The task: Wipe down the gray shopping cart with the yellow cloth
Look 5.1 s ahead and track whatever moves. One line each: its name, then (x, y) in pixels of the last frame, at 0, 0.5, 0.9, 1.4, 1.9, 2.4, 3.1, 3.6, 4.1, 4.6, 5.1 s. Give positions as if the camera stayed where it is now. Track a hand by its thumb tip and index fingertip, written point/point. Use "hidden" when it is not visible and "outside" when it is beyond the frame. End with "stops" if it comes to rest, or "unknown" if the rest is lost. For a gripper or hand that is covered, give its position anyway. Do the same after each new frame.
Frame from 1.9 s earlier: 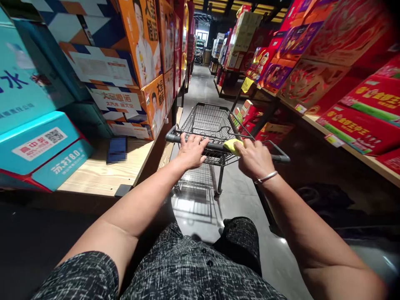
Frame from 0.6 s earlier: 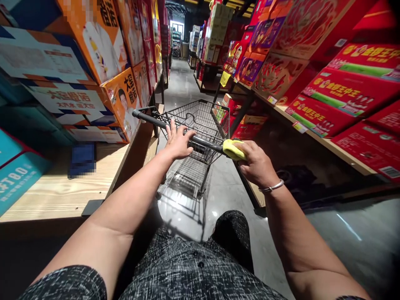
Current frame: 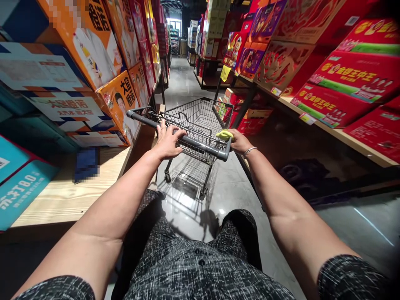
gray wire shopping cart: (194, 132) (193, 135) (200, 138) (210, 144) (216, 153) (217, 151) (218, 164) (211, 167) (212, 164) (210, 162) (210, 161)
yellow cloth: (227, 148) (221, 146) (210, 154) (230, 151) (218, 151) (220, 152) (180, 123) (182, 124) (190, 123) (197, 122) (196, 124)
left hand: (179, 149)/(186, 135) (173, 150)/(174, 136) (159, 146)/(161, 124) (189, 174)/(187, 153) (177, 148)/(173, 132) (175, 130)/(168, 121) (175, 136)/(171, 121) (172, 136)/(173, 125) stops

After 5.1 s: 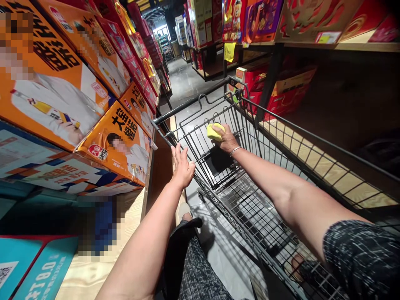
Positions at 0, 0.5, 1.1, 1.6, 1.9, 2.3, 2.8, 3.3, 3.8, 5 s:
gray wire shopping cart: (253, 183) (256, 179) (257, 182) (257, 180) (256, 180) (259, 177) stops
yellow cloth: (214, 132) (212, 164) (216, 143) (222, 123) (231, 152) (236, 125) (239, 149) (215, 152) (222, 158) (217, 171)
right hand: (212, 142)/(210, 127) (219, 167)/(208, 159) (221, 147)/(212, 139) (225, 129)/(219, 120) (236, 157)/(229, 146) (238, 130)/(237, 116) (242, 154)/(239, 144) (220, 159)/(218, 143) (226, 154)/(225, 146) (216, 173)/(208, 172)

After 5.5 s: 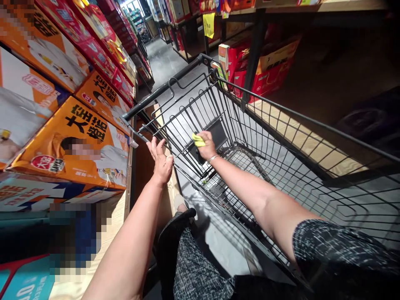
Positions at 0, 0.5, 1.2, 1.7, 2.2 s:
yellow cloth: (198, 140) (182, 146) (231, 158) (237, 153) (235, 158)
left hand: (173, 155)/(164, 140) (174, 153)/(164, 138) (192, 159)/(192, 145) (197, 165)/(204, 156) (196, 167)/(203, 155)
right hand: (197, 147)/(193, 141) (185, 150)/(177, 146) (232, 161)/(228, 154) (237, 158)/(232, 152) (233, 162)/(230, 157)

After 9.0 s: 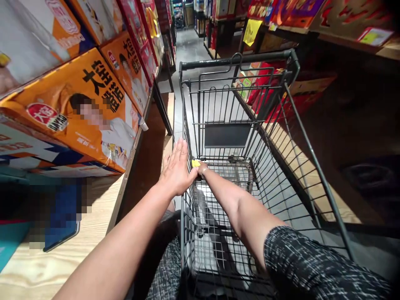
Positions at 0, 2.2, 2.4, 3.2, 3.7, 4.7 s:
gray wire shopping cart: (236, 175) (244, 196) (253, 188) (341, 219) (340, 195) (257, 167)
yellow cloth: hidden (203, 218) (228, 220) (341, 230) outside (237, 159)
left hand: (196, 167)/(186, 140) (178, 236)/(175, 212) (210, 230)/(208, 210) (200, 153)/(193, 115) (217, 136)/(216, 122) (179, 189)/(181, 177)

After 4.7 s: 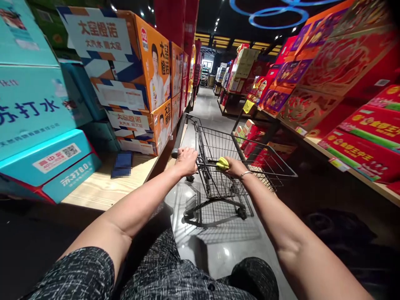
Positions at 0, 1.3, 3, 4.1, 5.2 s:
gray wire shopping cart: (230, 165) hidden (220, 161) hidden hidden
yellow cloth: (223, 164) (164, 155) (188, 144) (178, 155) (172, 155)
right hand: (221, 171)/(222, 164) (172, 170)/(159, 161) (192, 145)/(185, 140) (173, 160)/(177, 133) (164, 169)/(158, 169)

